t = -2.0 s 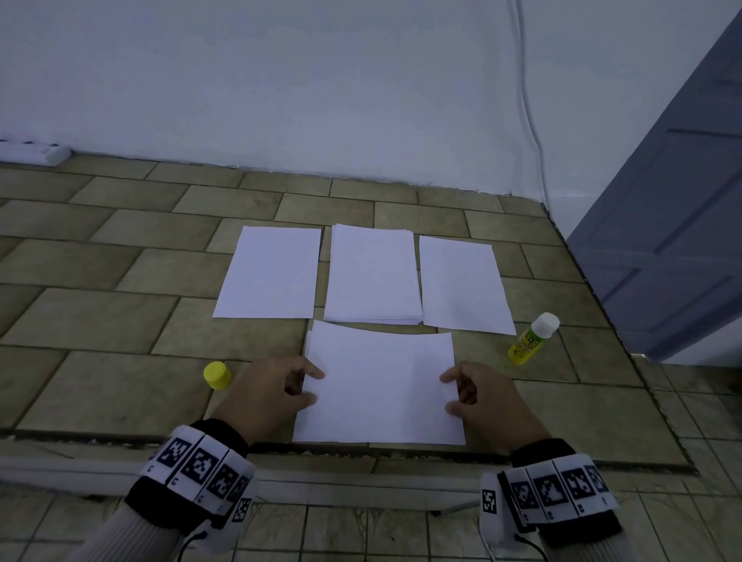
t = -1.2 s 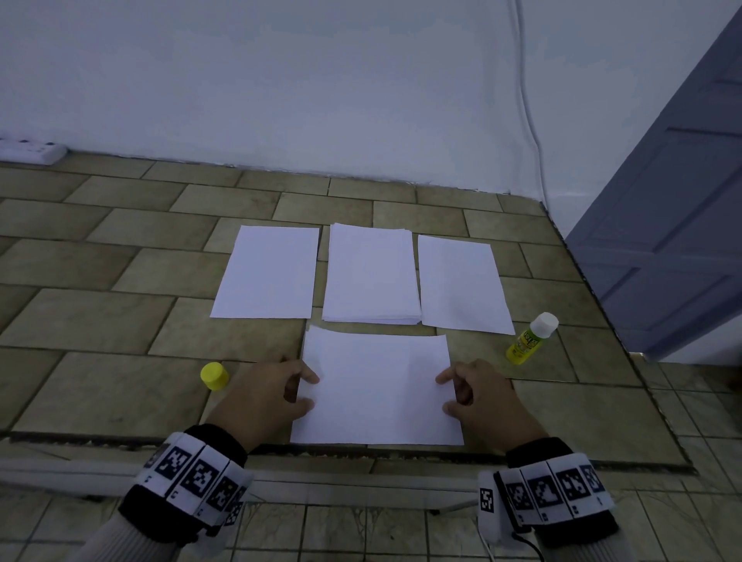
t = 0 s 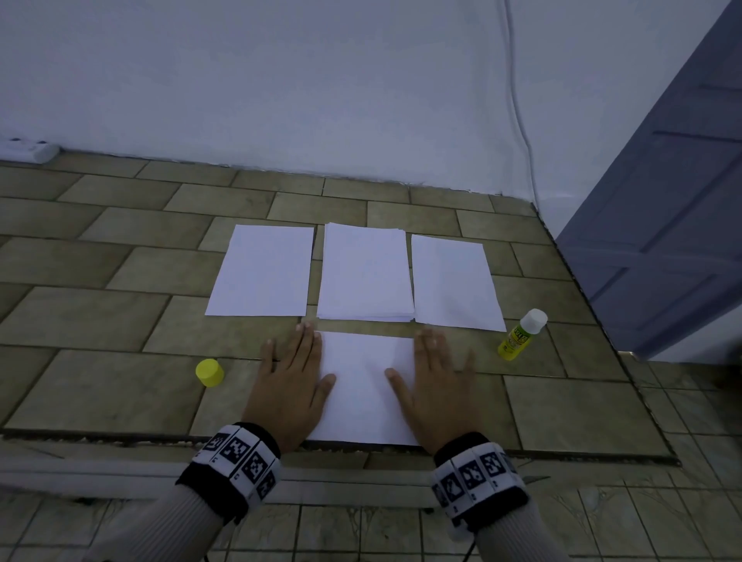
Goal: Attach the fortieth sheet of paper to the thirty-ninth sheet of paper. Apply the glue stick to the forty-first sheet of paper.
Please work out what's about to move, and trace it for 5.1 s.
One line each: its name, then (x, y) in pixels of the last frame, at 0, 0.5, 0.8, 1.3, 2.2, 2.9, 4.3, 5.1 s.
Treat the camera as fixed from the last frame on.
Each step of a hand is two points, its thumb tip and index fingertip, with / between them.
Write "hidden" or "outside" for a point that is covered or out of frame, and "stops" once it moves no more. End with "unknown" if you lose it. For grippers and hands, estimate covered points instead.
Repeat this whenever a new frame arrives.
white paper sheet: (368, 388) (368, 388) (368, 388) (372, 387) (393, 314) (364, 271) stops
white paper sheet: (264, 270) (264, 270) (264, 270) (264, 270) (264, 270) (264, 270) (261, 259) (383, 382)
yellow glue stick: (521, 335) (521, 335) (521, 335) (521, 335) (521, 335) (521, 335) (521, 335) (478, 333)
left hand: (329, 367)/(312, 347) (328, 367)/(312, 349) (327, 368)/(311, 349) (343, 388)/(310, 347) (344, 381)/(313, 328) (344, 383)/(323, 337) (284, 279)/(271, 274) (329, 425)/(361, 390)
right hand: (393, 366)/(418, 330) (363, 385)/(371, 342) (428, 367)/(444, 341) (411, 362)/(413, 334) (457, 284)/(444, 279) (405, 289)/(400, 281) (507, 337)/(532, 320) (468, 330)/(475, 315)

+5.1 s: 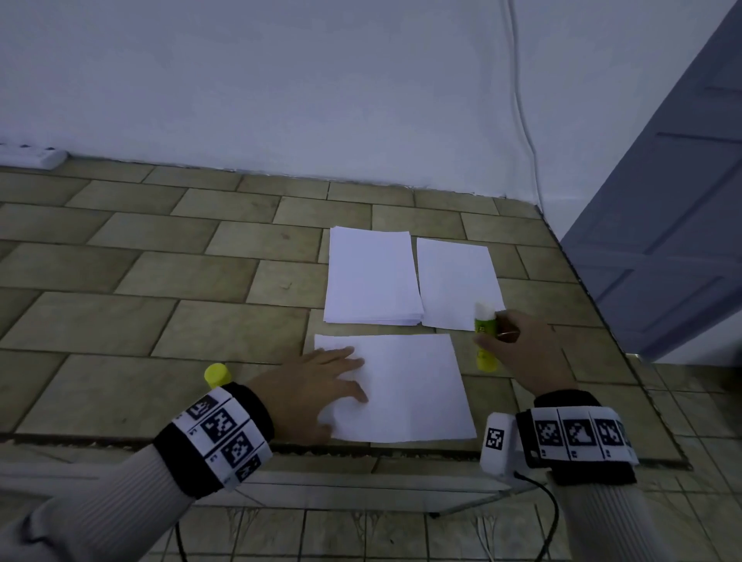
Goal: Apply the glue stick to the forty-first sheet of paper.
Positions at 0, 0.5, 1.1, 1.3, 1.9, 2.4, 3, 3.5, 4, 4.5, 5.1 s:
yellow glue stick: (486, 336) (402, 331) (332, 315) (339, 316) (463, 322) (351, 350) (423, 355) (435, 363) (325, 400) (429, 401) (420, 390)
left hand: (337, 429)/(369, 394) (347, 402)/(333, 340) (350, 403)/(326, 347) (351, 404)/(326, 347) (348, 404)/(324, 347) (355, 422)/(324, 341) (354, 424)/(322, 341) (357, 439)/(325, 342) (344, 420)/(324, 363) (356, 438)/(323, 344) (356, 436)/(326, 344)
right hand: (476, 333)/(483, 319) (397, 342)/(408, 317) (325, 331)/(336, 317) (332, 329)/(342, 314) (452, 334)/(460, 329) (342, 365)/(351, 355) (414, 367)/(422, 360) (424, 375)/(433, 369) (315, 415)/(320, 389) (419, 415)/(417, 400) (409, 406)/(410, 390)

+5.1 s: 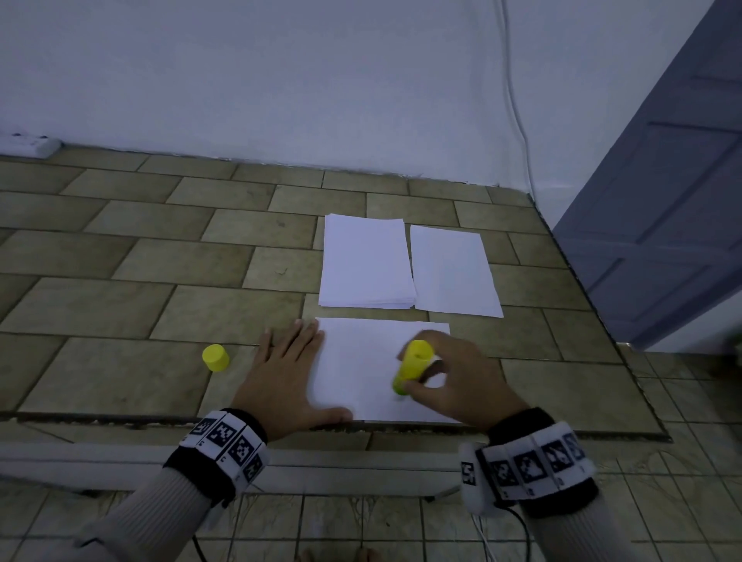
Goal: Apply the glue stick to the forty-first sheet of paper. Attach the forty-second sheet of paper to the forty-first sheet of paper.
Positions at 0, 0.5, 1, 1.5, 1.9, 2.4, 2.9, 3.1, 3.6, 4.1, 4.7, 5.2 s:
yellow glue stick: (412, 366) (320, 364) (339, 307) (391, 375) (387, 330) (413, 330) (454, 377) (451, 351) (450, 306) (476, 334) (510, 314) (511, 311)
left hand: (351, 412)/(321, 327) (353, 412)/(328, 336) (351, 413)/(318, 323) (350, 400)/(322, 329) (350, 403)/(321, 331) (349, 402)/(320, 329) (350, 403)/(319, 329) (349, 402)/(319, 329) (349, 402)/(319, 329) (349, 401)/(320, 328) (350, 397)/(316, 337) (343, 386)/(315, 334)
right hand: (401, 382)/(402, 366) (317, 382)/(313, 354) (336, 323)/(343, 313) (382, 390)/(381, 377) (383, 344)/(387, 337) (407, 345)/(413, 341) (447, 392)/(442, 378) (442, 368)/(442, 355) (441, 317)/(444, 294) (478, 345)/(483, 330) (498, 330)/(520, 344) (430, 292)/(441, 282)

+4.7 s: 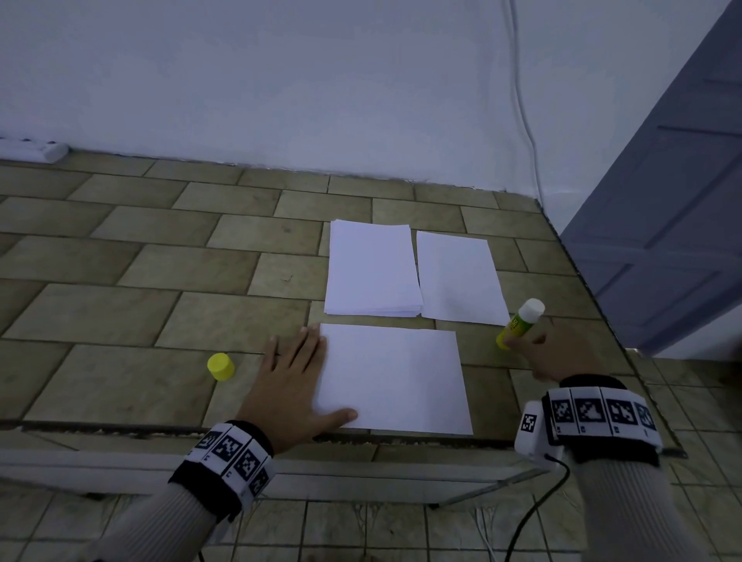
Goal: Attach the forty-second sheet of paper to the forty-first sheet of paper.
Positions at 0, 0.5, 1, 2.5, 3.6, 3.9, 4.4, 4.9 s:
white paper sheet: (460, 277) (460, 277) (458, 267) (392, 356) (385, 371) stops
left hand: (356, 408)/(321, 345) (349, 397)/(321, 342) (344, 405)/(326, 341) (327, 356)/(334, 326) (324, 376)/(330, 345) (323, 380)/(329, 348) (332, 375)/(328, 336) (347, 371)/(336, 342)
right hand: (507, 340)/(529, 354) (437, 300)/(448, 290) (450, 296)/(459, 292) (455, 369)/(451, 351) (449, 383)/(442, 361) (448, 383)/(441, 361) (449, 381)/(441, 358) (333, 372)/(345, 329)

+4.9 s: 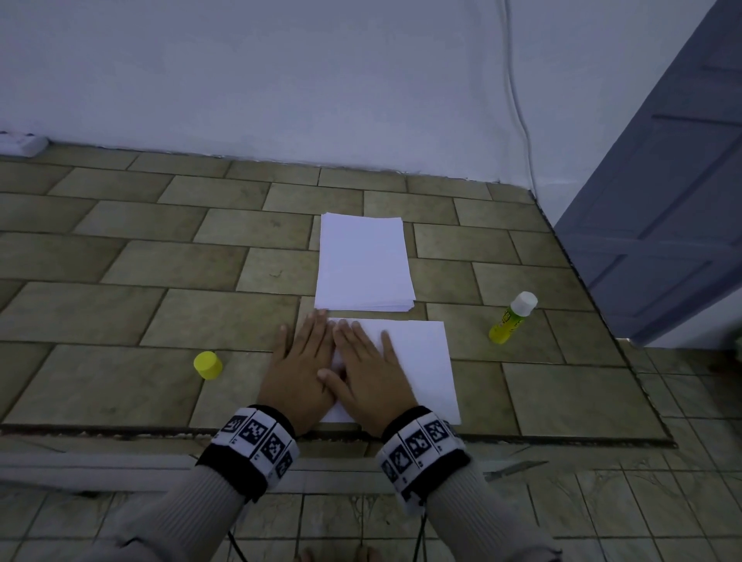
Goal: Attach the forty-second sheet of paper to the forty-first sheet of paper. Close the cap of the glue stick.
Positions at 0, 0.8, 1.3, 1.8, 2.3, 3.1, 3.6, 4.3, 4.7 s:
white paper sheet: (383, 370) (383, 370) (383, 370) (383, 370) (380, 370) (364, 259) stops
yellow glue stick: (511, 317) (511, 317) (511, 317) (511, 317) (511, 317) (511, 317) (511, 317) (512, 317) (492, 300)
left hand: (339, 367)/(328, 338) (343, 356)/(326, 335) (344, 360)/(327, 331) (359, 369)/(326, 320) (360, 369)/(327, 319) (360, 369)/(332, 323) (359, 368)/(332, 322) (360, 370)/(333, 327) (358, 335)/(341, 306)
right hand: (323, 370)/(336, 325) (336, 372)/(345, 338) (415, 347)/(437, 322) (419, 341)/(415, 311) (430, 320)/(415, 312) (402, 278)/(405, 269) (395, 283)/(403, 276) (491, 313)/(530, 295) (479, 308)/(495, 287)

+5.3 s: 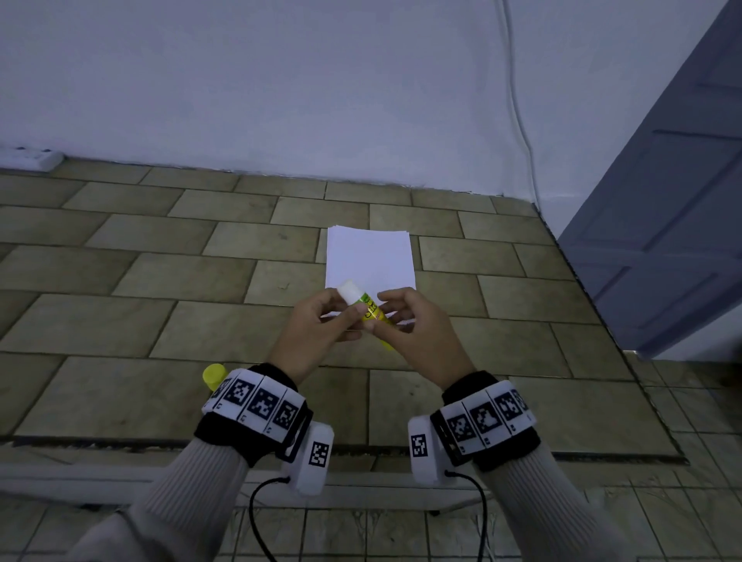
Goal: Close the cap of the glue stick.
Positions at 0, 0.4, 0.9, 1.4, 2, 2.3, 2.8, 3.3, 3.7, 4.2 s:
yellow glue stick: (366, 309) (357, 311) (353, 311) (358, 312) (360, 314) (353, 314) (355, 316) (357, 320) (351, 313) (363, 320)
left hand: (360, 308)/(361, 307) (343, 304)/(348, 305) (341, 302)/(345, 303) (342, 303)/(346, 307) (343, 304)/(347, 309) (339, 304)/(343, 307) (340, 306)/(346, 309) (342, 311)/(346, 314) (337, 305)/(341, 310) (353, 313)/(356, 310)
right hand: (368, 319)/(378, 299) (377, 335)/(378, 330) (386, 319)/(373, 327) (370, 341)/(376, 316) (375, 346)/(383, 317) (386, 325)/(373, 328) (383, 324)/(375, 327) (375, 350)/(380, 325) (381, 331)/(378, 327) (360, 338)/(365, 317)

